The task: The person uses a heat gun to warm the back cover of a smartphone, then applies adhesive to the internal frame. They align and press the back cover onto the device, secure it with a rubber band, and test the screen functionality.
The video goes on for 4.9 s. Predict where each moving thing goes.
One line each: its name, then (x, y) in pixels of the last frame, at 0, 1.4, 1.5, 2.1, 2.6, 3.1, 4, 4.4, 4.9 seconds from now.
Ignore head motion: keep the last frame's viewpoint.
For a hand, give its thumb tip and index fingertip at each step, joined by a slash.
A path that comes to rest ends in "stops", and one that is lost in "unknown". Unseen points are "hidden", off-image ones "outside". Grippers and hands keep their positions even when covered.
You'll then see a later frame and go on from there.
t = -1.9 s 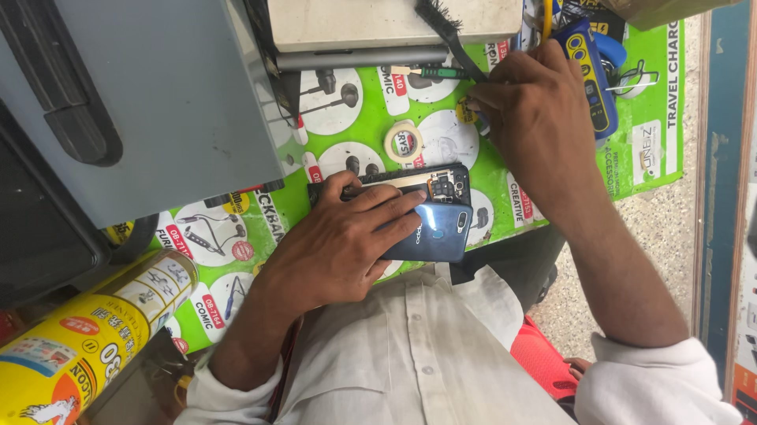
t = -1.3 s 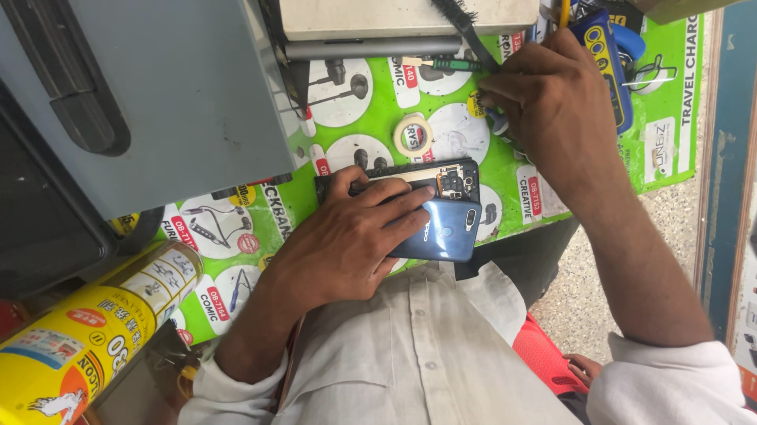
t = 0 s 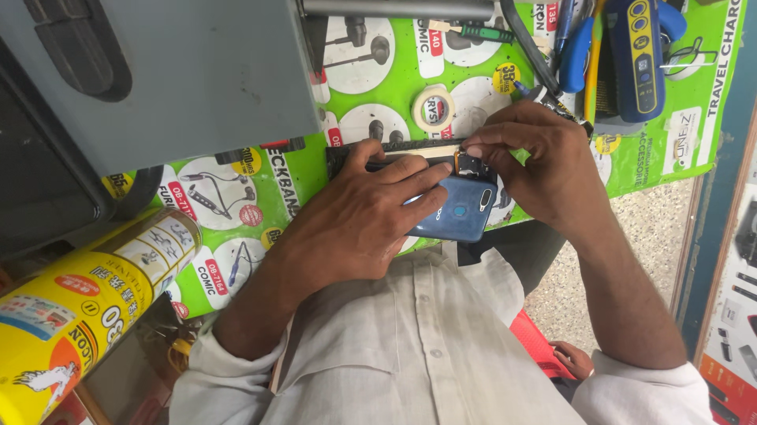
smartphone: (423, 165) (421, 166) (420, 166) (421, 165) (420, 165) (420, 165) (423, 163) (434, 162) (442, 165)
left hand: (399, 236)/(439, 193) (402, 230)/(435, 193) (400, 230)/(436, 191) (398, 230)/(435, 192) (398, 229)/(437, 190) (398, 230)/(438, 190) (399, 233)/(438, 193) (409, 245)/(444, 197) (433, 256)/(451, 189)
right hand: (481, 152)/(474, 139) (467, 161)/(472, 139) (467, 161)/(472, 139) (470, 165)/(471, 146) (472, 156)/(473, 147) (472, 152)/(473, 141) (475, 152)/(483, 144) (552, 131)/(560, 124) (722, 18)/outside

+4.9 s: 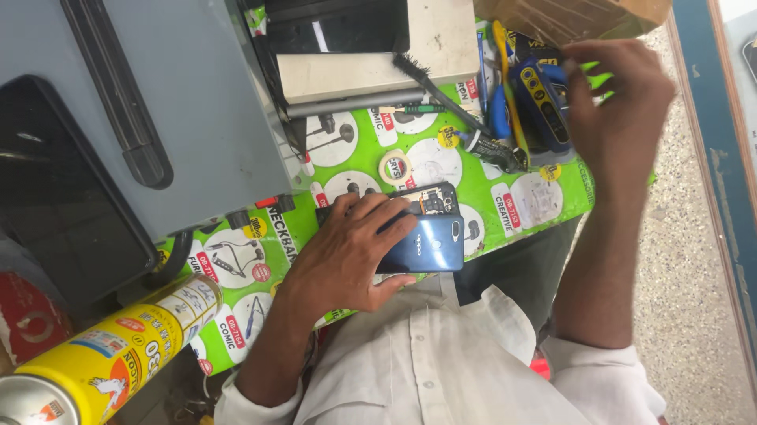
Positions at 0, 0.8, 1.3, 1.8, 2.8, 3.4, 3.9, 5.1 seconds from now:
thin blue screwdriver: (481, 77) (504, 31) (494, 151) (490, 125) (483, 170) (473, 171) (470, 172) (431, 192)
left hand: (408, 283)/(409, 224) (426, 275)/(418, 207) (428, 277)/(418, 210) (427, 277)/(419, 209) (425, 271)/(414, 204) (426, 270)/(410, 202) (426, 271)/(410, 202) (413, 276)/(409, 197)
right hand: (570, 68)/(567, 47) (495, 58)/(510, 53) (470, 162)/(544, 123) (475, 134)/(525, 110) (462, 178)/(526, 151) (453, 183)/(510, 152) (451, 183)/(506, 152) (436, 203)/(446, 177)

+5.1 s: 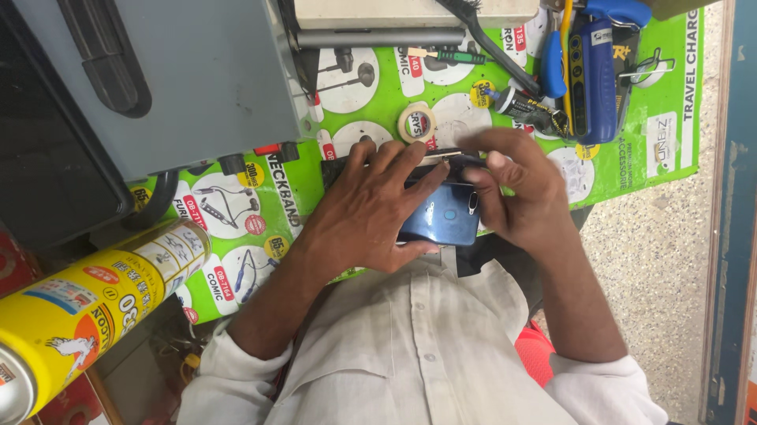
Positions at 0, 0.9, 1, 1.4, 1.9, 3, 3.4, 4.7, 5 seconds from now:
smartphone: (416, 177) (416, 176) (415, 177) (416, 178) (415, 177) (400, 185) (407, 201) (404, 197) (399, 195)
blue phone back cover: (421, 215) (421, 213) (421, 213) (422, 214) (421, 214) (404, 219) (410, 203) (405, 199) (399, 195)
thin blue screwdriver: (471, 162) (478, 160) (474, 161) (481, 162) (474, 157) (427, 119) stops
left hand: (431, 252)/(441, 164) (421, 253)/(443, 165) (423, 252)/(442, 164) (424, 252)/(444, 166) (425, 250)/(443, 165) (359, 275)/(351, 174) (367, 251)/(342, 170) (371, 243)/(348, 169) (381, 235)/(366, 158)
right hand: (473, 174)/(502, 146) (465, 164)/(476, 137) (459, 174)/(478, 147) (472, 168)/(503, 126) (469, 165)/(494, 121) (451, 257)/(452, 205) (458, 231)/(497, 173) (451, 233)/(458, 168) (449, 235)/(446, 170)

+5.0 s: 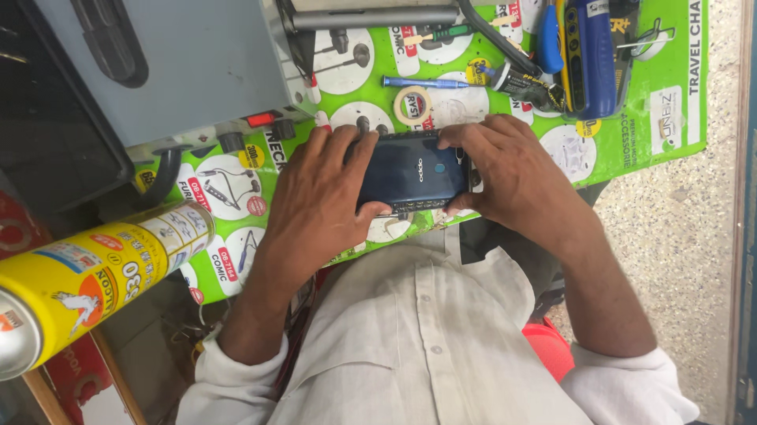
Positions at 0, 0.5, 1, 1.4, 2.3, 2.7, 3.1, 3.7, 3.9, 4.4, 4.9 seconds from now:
smartphone: (402, 171) (418, 185) (444, 165) (447, 112) (460, 118) (476, 96) (469, 105) (445, 130) (450, 58) (412, 94) (417, 98)
blue phone back cover: (402, 171) (418, 185) (444, 165) (447, 112) hidden hidden hidden hidden hidden (417, 91) (417, 98)
left hand: (385, 212)/(369, 134) (384, 217)/(381, 159) (443, 184)/(464, 159) (438, 137)/(444, 69) (434, 164)/(478, 99) (446, 169)/(485, 102) (382, 66)/(469, 87) (398, 85)/(467, 106) (407, 92)/(452, 70) (407, 100)/(393, 40) (429, 129)/(464, 60)
right hand: (452, 212)/(447, 146) (461, 183)/(503, 134) (494, 132)/(562, 76) (441, 126)/(519, 54) (527, 89)/(556, 25) (449, 117)/(530, 32) (499, 79)/(538, 6) outside (403, 78)/(420, 29) (443, 162)/(461, 131) (467, 149)/(452, 134)

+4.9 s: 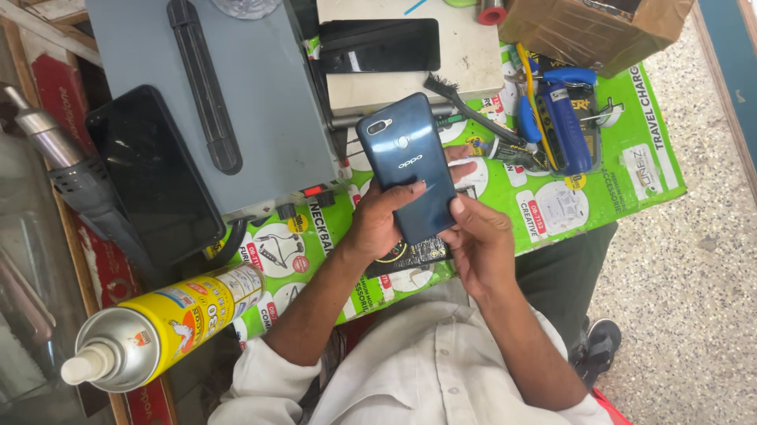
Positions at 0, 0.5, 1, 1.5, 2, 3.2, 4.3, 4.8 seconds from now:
smartphone: (410, 169) (418, 165) (404, 192) (404, 189) (408, 187) (412, 187) (447, 163) (444, 162)
left hand: (417, 189)/(438, 139) (412, 170)/(378, 112) (340, 144)/(428, 151) (347, 136)/(428, 146) (349, 135)/(430, 144) (362, 137)/(435, 143) (418, 198)/(427, 137) (413, 199)/(429, 141)
right hand: (458, 203)/(446, 193) (421, 218)/(431, 181) (430, 230)/(414, 209) (428, 225)/(412, 207) (432, 226)/(416, 208) (412, 247)/(419, 191) (432, 225)/(459, 154) (433, 225)/(458, 152)

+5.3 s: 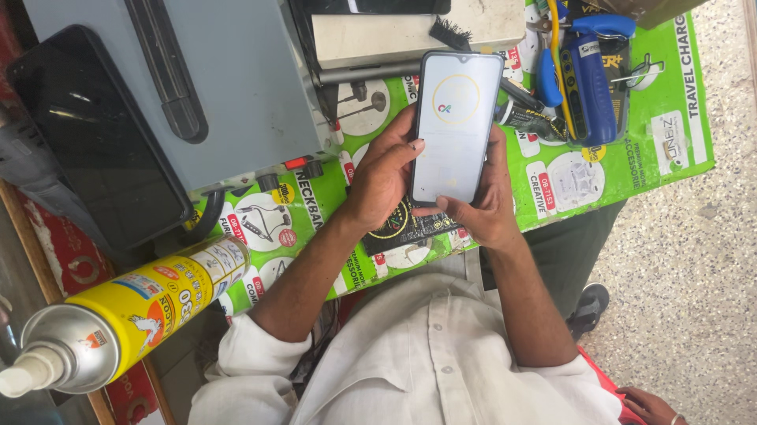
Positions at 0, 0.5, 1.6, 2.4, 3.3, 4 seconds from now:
smartphone: (455, 129) (451, 120) (431, 112) (415, 124) (395, 133) (393, 138)
left hand: (417, 145)/(436, 100) (419, 151)/(434, 98) (416, 139)/(419, 81) (458, 162)/(366, 44) (395, 181)/(430, 76) (378, 170)/(431, 80)
right hand: (440, 200)/(472, 124) (462, 151)/(464, 94) (454, 138)/(446, 78) (469, 119)/(427, 123) outside outside

